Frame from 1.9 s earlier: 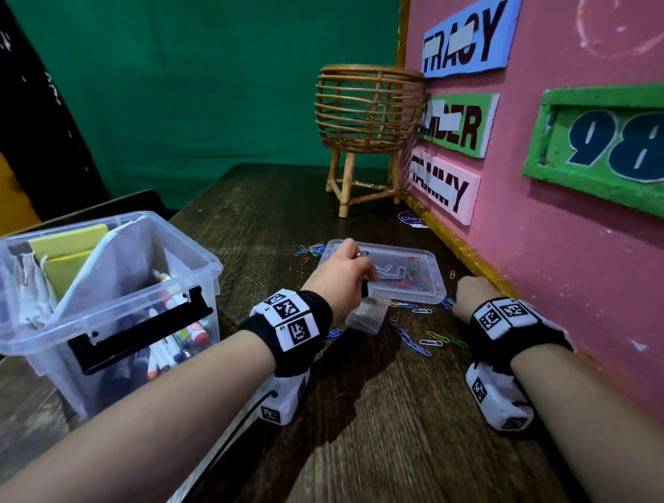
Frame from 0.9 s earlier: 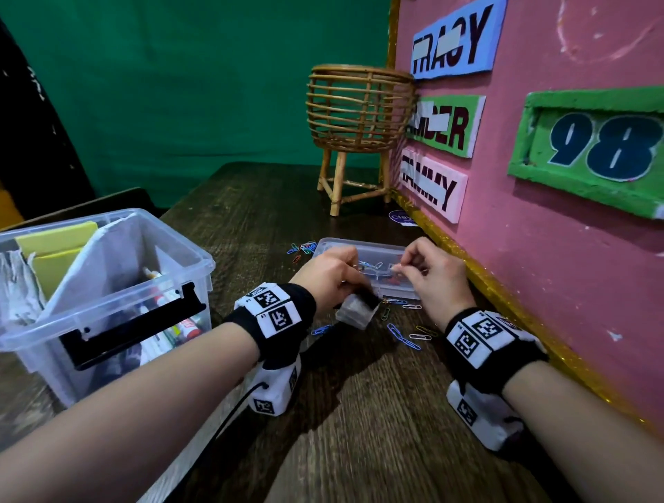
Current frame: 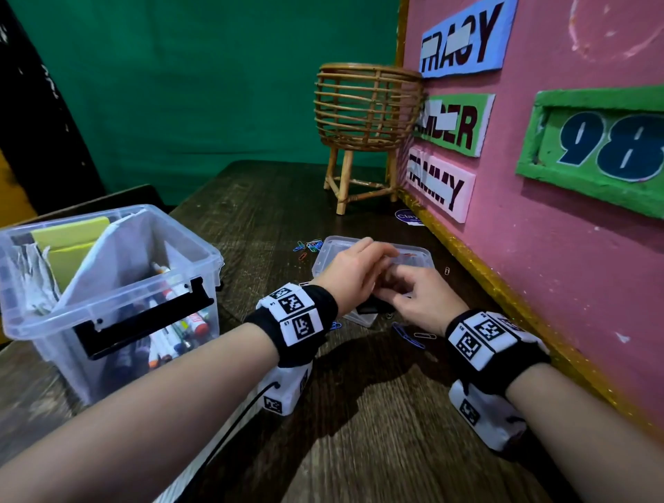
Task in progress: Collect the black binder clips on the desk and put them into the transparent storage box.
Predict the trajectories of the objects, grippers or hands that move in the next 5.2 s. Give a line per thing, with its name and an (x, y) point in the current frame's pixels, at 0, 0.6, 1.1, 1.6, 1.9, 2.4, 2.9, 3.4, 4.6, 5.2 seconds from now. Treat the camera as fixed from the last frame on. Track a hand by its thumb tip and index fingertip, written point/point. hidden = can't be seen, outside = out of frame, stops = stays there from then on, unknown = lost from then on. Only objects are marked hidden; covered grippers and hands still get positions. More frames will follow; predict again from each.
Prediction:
black binder clips: (376, 305) (392, 308) (389, 301) (386, 294) (384, 290) (376, 288) (373, 277) (364, 261) (368, 334) (376, 335)
right hand: (374, 289)/(374, 287) (387, 267)/(401, 284) (391, 268)/(409, 273) (363, 304)/(381, 317) (368, 284)/(383, 306) (370, 298)/(372, 304) (379, 287)/(379, 296) (385, 274)/(383, 284) (385, 319)/(391, 297) (383, 317)/(375, 302)

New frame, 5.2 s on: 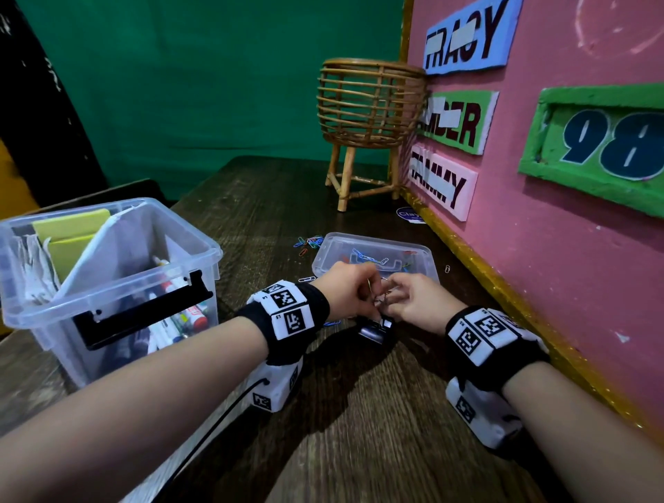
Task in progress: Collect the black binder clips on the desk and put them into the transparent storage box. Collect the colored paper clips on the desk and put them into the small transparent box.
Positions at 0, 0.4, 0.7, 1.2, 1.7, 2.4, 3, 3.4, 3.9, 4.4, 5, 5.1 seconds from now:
black binder clips: (375, 331) (372, 309) (362, 310) hidden hidden hidden hidden hidden hidden hidden hidden hidden
small transparent hinged box: (360, 301) (360, 301) (360, 301) (360, 301) (360, 301) (360, 301) (360, 301) (364, 295) (382, 279) (411, 280) (444, 260) (450, 260)
colored paper clips: (408, 317) (408, 317) (408, 317) (408, 317) (408, 317) (408, 317) (408, 317) (408, 317) (420, 312) (414, 301) stops
left hand: (378, 317)/(377, 292) (376, 321)/(376, 300) (370, 295)/(373, 286) unknown
right hand: (381, 313)/(374, 298) (386, 317)/(375, 303) (408, 274)/(397, 259) unknown

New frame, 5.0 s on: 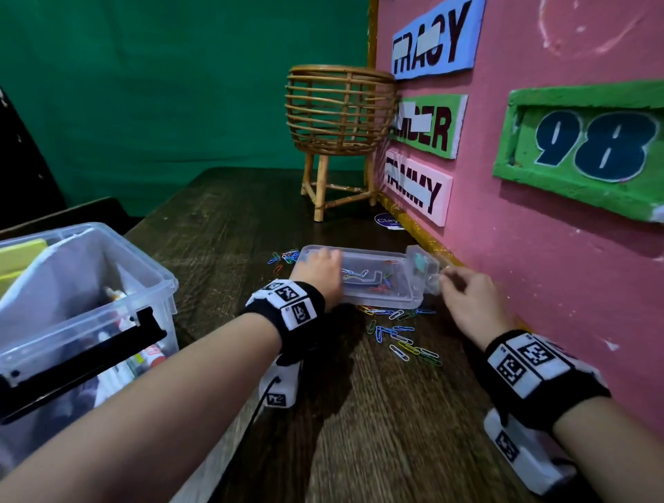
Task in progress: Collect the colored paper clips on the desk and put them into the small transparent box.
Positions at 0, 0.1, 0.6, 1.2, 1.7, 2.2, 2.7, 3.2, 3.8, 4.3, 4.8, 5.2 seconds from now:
small transparent hinged box: (424, 271) (431, 271) (449, 298) (455, 310) (448, 299) (437, 297) (435, 289) (430, 281) (389, 284) (312, 267) (326, 259) (335, 263)
transparent storage box lid: (360, 277) (359, 276) (345, 267) (382, 229) (307, 194) (216, 242) (214, 252) stops
colored paper clips: (394, 332) (394, 332) (394, 332) (394, 332) (394, 332) (394, 332) (394, 332) (394, 332) (394, 332) (394, 332) (359, 332) (358, 332)
left hand: (345, 267)/(337, 260) (313, 272)/(302, 265) (277, 248)/(269, 240) (397, 178)/(381, 157) (261, 188)/(249, 191) (228, 251)/(201, 250) (299, 255)/(273, 247) (306, 260)/(296, 251) (365, 271)/(348, 262) (301, 246)/(295, 250) (322, 236)/(313, 239) (328, 240)/(320, 242)
right hand: (441, 274)/(436, 277) (453, 266)/(447, 274) (467, 303)/(474, 279) (468, 318)/(484, 289) (457, 310)/(478, 282) (453, 307)/(458, 272) (447, 297)/(455, 264) (444, 287)/(451, 256) (402, 302)/(398, 264) (402, 350)/(458, 331) (374, 320)/(408, 297) (365, 305)/(382, 296)

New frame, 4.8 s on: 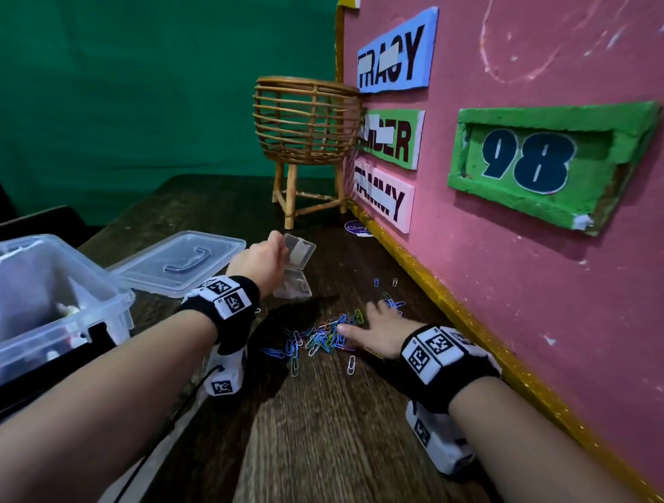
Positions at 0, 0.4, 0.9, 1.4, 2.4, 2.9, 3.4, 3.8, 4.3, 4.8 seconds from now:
small transparent hinged box: (294, 268) (302, 270) (300, 252) (301, 257) (298, 261) (295, 253) (302, 254) (312, 270) (357, 271) (381, 268)
left hand: (288, 244)/(279, 248) (295, 248)/(287, 250) (292, 231)/(286, 234) (294, 235)/(286, 238) (290, 239)/(283, 241) (285, 231)/(279, 234) (294, 232)/(287, 236) (301, 246)/(297, 249) (305, 259)/(293, 270) (325, 292)/(317, 280)
right hand: (339, 326)/(374, 302) (331, 311)/(349, 302) (372, 282)/(393, 275) (334, 319)/(327, 297) (314, 360)/(361, 326) (342, 289)/(368, 275) (320, 298)/(318, 288) (331, 296)/(329, 291) (375, 276)/(366, 267) (395, 284)/(395, 262)

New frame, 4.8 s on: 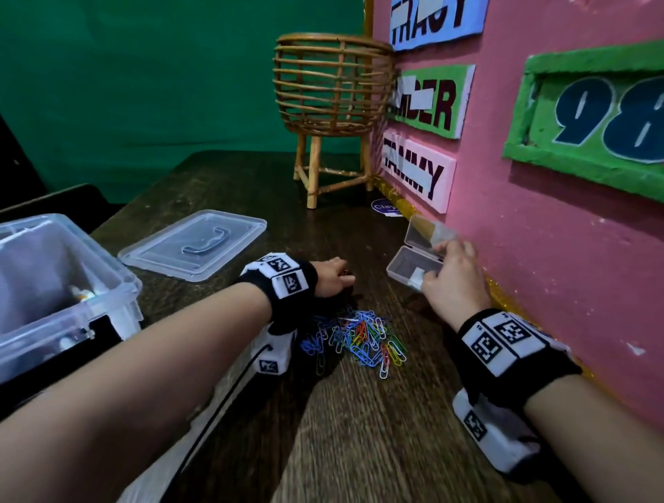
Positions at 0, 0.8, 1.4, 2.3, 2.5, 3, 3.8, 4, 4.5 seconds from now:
small transparent hinged box: (418, 254) (422, 277) (423, 282) (420, 292) (416, 294) (388, 312) (409, 292) (424, 282) (416, 286)
colored paper clips: (360, 337) (369, 338) (361, 340) (387, 350) (381, 348) (365, 353) (365, 353) (421, 308) (409, 308)
left hand: (353, 279)/(343, 265) (345, 329)/(304, 307) (329, 338)/(271, 318) (371, 360)/(390, 338) (363, 342)/(374, 329) (392, 286)/(396, 271) (387, 311)/(406, 307) (407, 356)/(425, 350) (352, 354)/(353, 339)
right hand: (434, 272)/(434, 248) (433, 301)/(452, 261) (429, 307)/(450, 272) (438, 304)/(436, 276) (432, 305)/(429, 280) (406, 310)/(391, 281) (427, 300)/(418, 278) (440, 296)/(443, 270) (434, 300)/(433, 272)

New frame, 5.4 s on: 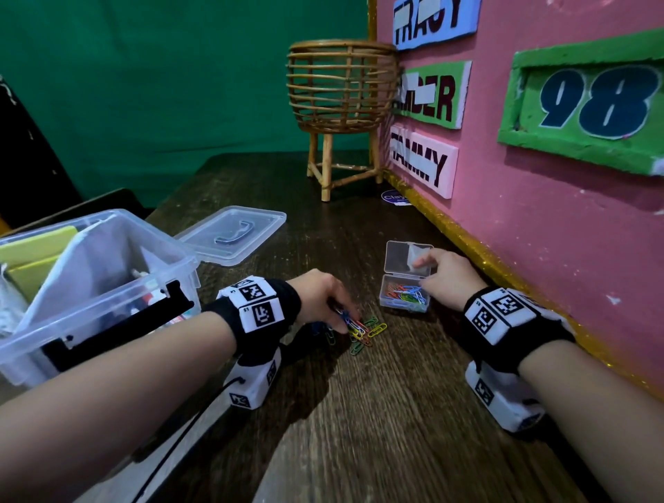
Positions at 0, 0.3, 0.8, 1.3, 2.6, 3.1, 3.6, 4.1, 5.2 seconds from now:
small transparent hinged box: (406, 278) (399, 282) (399, 290) (396, 291) (401, 290) (413, 287) (404, 286) (394, 294) (389, 299)
colored paper clips: (405, 296) (398, 300) (400, 302) (395, 305) (401, 310) (416, 303) (404, 301) (394, 308) (387, 310)
left hand: (345, 332)/(357, 317) (352, 293)/(358, 289) (397, 283)/(407, 276) (393, 278)/(407, 275) (405, 295)/(412, 294) (403, 321)/(401, 311) (356, 326)/(354, 289) (336, 318)/(344, 312) (377, 285)/(385, 281)
right hand: (426, 282)/(411, 266) (418, 289)/(405, 270) (413, 293)/(400, 277) (409, 296)/(398, 278) (417, 299)/(403, 282) (424, 282)/(418, 278) (427, 283)/(413, 275) (415, 298)/(399, 281) (402, 305)/(393, 286)

